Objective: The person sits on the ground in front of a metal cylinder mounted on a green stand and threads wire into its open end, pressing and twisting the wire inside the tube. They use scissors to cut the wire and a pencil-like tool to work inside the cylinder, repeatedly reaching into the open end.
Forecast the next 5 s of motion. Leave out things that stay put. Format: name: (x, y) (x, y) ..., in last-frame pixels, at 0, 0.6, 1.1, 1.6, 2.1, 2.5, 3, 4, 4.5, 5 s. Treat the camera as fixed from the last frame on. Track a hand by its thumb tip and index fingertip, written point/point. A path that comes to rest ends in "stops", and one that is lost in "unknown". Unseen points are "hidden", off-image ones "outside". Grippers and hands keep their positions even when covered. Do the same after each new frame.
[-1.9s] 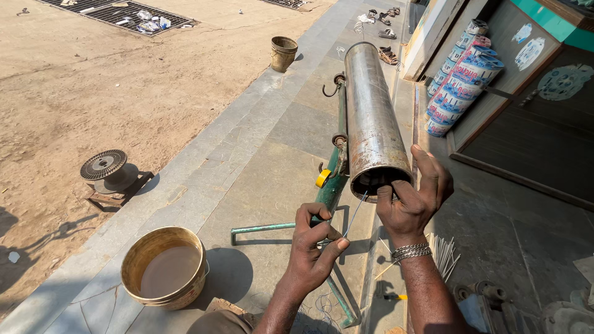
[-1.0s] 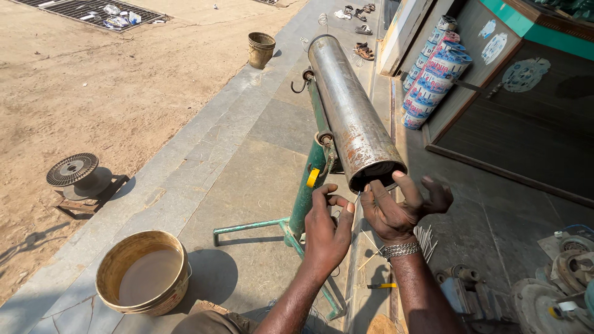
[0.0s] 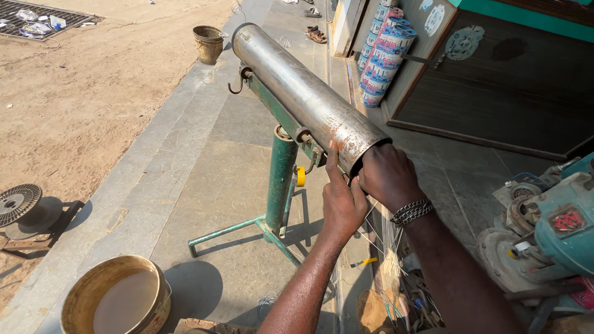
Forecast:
thin blue wire: hidden hidden hidden hidden (338, 189) (325, 185) (330, 176) (305, 177) stops
left hand: (353, 180)/(327, 142) (351, 178)/(319, 147) (344, 178)/(311, 146) (346, 185)/(345, 185) (339, 197)/(340, 211) (324, 193)/(325, 187) (331, 184)/(329, 173) (309, 178)/(303, 177) (302, 178)/(297, 175) (298, 176)/(292, 170)
right hand: (360, 174)/(372, 158) (350, 170)/(358, 167) (350, 170)/(352, 164) (349, 170)/(355, 169) (356, 171)/(357, 168) (337, 179)/(338, 170) (349, 186)/(332, 176) (321, 175)/(305, 171) (314, 175)/(300, 169) (306, 167)/(304, 167)

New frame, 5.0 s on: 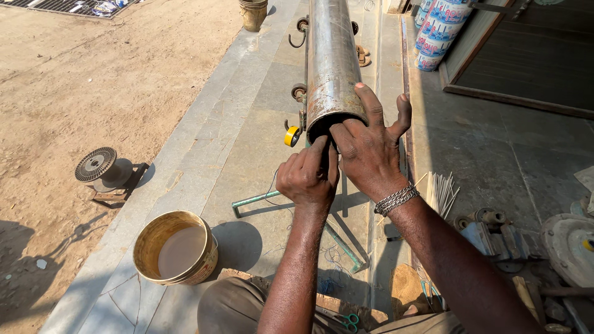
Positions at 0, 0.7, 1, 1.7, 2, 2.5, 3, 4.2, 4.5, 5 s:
steel cylinder motor housing: (334, 60) (336, 59) (340, 59) (345, 57) (347, 60) (343, 59) (342, 61) (340, 65) (347, 74) (343, 71)
thin blue wire: (334, 142) (338, 142) (356, 164) (383, 160) (386, 157) (383, 160) (380, 151) (368, 157) (368, 162) (359, 166)
left hand: (328, 143)/(323, 137) (338, 146)/(334, 144) (357, 176)/(353, 181) (378, 174)/(374, 177) (379, 167)/(382, 161) (382, 178)/(386, 175) (374, 163)/(378, 162) (358, 162)/(361, 157) (365, 177)/(368, 168) (355, 184)/(357, 176)
right hand: (338, 134)/(337, 134) (346, 143)/(347, 142) (368, 138)/(370, 136) (398, 133)/(398, 135) (390, 121)/(397, 121) (397, 133)/(394, 128) (381, 125)/(393, 128) (389, 131)/(387, 135) (368, 129)/(383, 138) (375, 142)/(371, 142)

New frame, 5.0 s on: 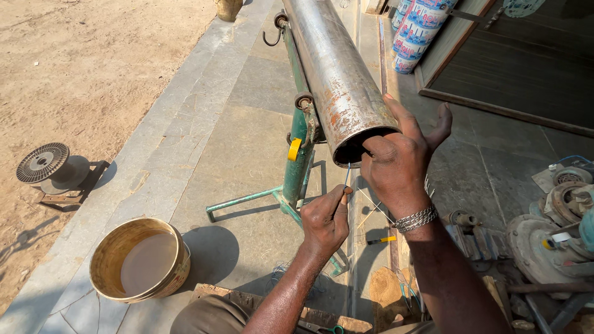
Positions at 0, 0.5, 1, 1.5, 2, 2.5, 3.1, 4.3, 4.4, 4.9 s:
steel cylinder motor housing: (336, 74) (345, 85) (374, 139) (374, 136) (373, 132) (347, 84) (345, 76) (340, 76) (341, 76) (341, 68)
thin blue wire: (348, 174) (359, 173) (334, 177) (342, 175) (342, 175) hidden hidden hidden hidden hidden
green-handled scissors: (332, 329) (332, 329) (332, 329) (307, 327) (309, 323) (362, 264) (359, 215) (351, 193) (352, 192) (344, 203)
left hand: (346, 194)/(348, 186) (357, 191)/(359, 181) (279, 167)/(277, 149) unknown
right hand: (368, 151)/(364, 152) (380, 147)/(367, 148) (377, 187)/(372, 178) (323, 329)/(320, 328) (320, 317)/(321, 317) (345, 297)/(340, 282) (358, 253)/(339, 235) (353, 218)/(330, 211) (353, 215)/(331, 210) (342, 232)/(334, 227)

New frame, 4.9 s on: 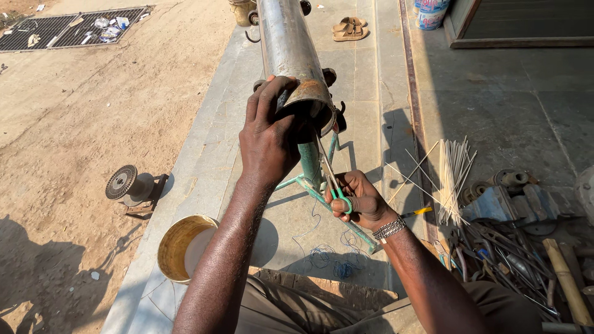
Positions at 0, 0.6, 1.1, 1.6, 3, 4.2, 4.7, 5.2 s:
steel cylinder motor housing: (292, 51) (288, 47) (289, 48) (288, 45) (295, 56) (281, 39) stops
thin blue wire: hidden hidden hidden hidden (337, 178) hidden (356, 116) (327, 112)
green-handled scissors: (331, 176) (342, 186) (333, 166) (334, 161) hidden hidden hidden hidden
left hand: (307, 126)/(309, 111) (302, 140)/(304, 129) (306, 132)/(305, 115) (302, 132)/(302, 119) (328, 189)/(334, 178) (326, 122)/(341, 76) (330, 125)/(346, 72) (306, 134)/(322, 75)
right hand: (337, 204)/(333, 201) (362, 224)/(345, 198) (349, 193)/(334, 186) (344, 185)/(336, 183) (345, 183)/(337, 172) (346, 127)/(347, 124) (359, 126)/(362, 119) (337, 145)/(347, 132)

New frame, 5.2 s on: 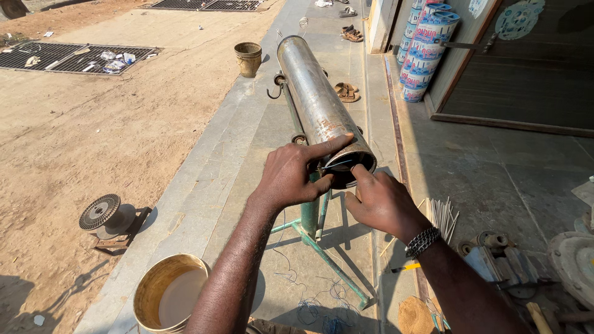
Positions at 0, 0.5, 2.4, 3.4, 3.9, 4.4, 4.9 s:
steel cylinder motor housing: (318, 100) (320, 101) hidden hidden hidden (370, 145) (376, 158)
yellow and green screwdriver: hidden hidden hidden outside outside outside (476, 249)
left hand: (328, 182)/(350, 133) (374, 171)/(388, 128) unknown
right hand: (351, 194)/(359, 183) (384, 189)/(396, 192) outside/(521, 332) outside outside (500, 231)/(498, 238) (515, 278)/(500, 272)

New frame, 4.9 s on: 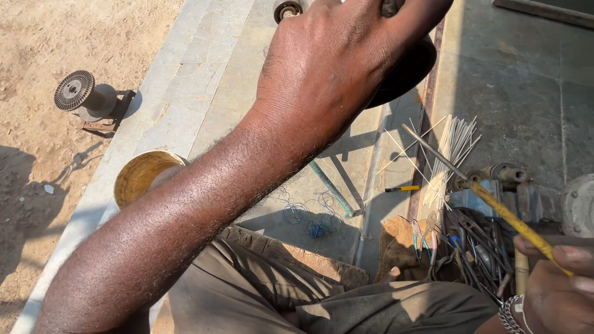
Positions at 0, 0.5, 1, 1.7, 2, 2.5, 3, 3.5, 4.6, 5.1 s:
steel cylinder motor housing: (404, 65) hidden hidden (383, 26) (374, 25) outside outside outside outside outside
thin blue wire: hidden hidden hidden (373, 82) (359, 80) (356, 78) (355, 83) (357, 79) (353, 75) (372, 97)
yellow and green screwdriver: (506, 215) (407, 196) (364, 195) (380, 180) (379, 178) (401, 252) hidden hidden hidden hidden
right hand: (542, 258)/(521, 239) (419, 222)/(411, 200) (361, 223)/(355, 201) (368, 188)/(364, 178) (372, 191)/(364, 180) (410, 275)/(397, 258) (332, 86)/(344, 76) (332, 111)/(351, 95) (377, 71)/(379, 62) (379, 108)/(385, 93)

